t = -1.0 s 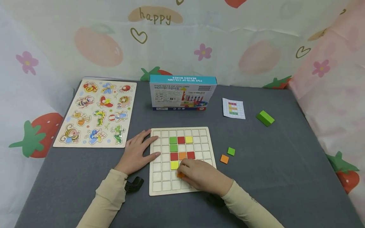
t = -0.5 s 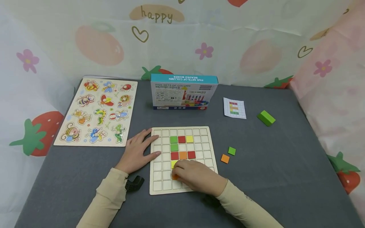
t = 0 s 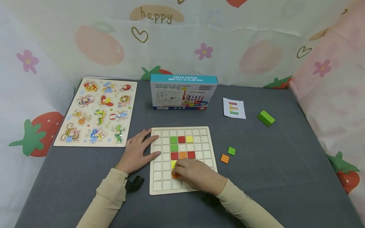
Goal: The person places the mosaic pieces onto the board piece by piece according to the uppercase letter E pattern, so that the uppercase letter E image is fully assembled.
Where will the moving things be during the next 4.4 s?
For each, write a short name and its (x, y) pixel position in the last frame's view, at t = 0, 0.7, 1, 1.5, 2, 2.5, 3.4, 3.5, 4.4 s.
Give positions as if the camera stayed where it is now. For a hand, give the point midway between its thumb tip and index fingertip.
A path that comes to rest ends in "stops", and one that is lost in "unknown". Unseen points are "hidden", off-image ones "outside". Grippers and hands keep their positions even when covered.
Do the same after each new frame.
green square tile: (232, 151) (232, 150) (232, 150) (232, 147) (217, 149) (191, 168) (184, 173) stops
right hand: (173, 173) (205, 150) (224, 149) (227, 146) (214, 150) (191, 167) (183, 172) (183, 172) (215, 159)

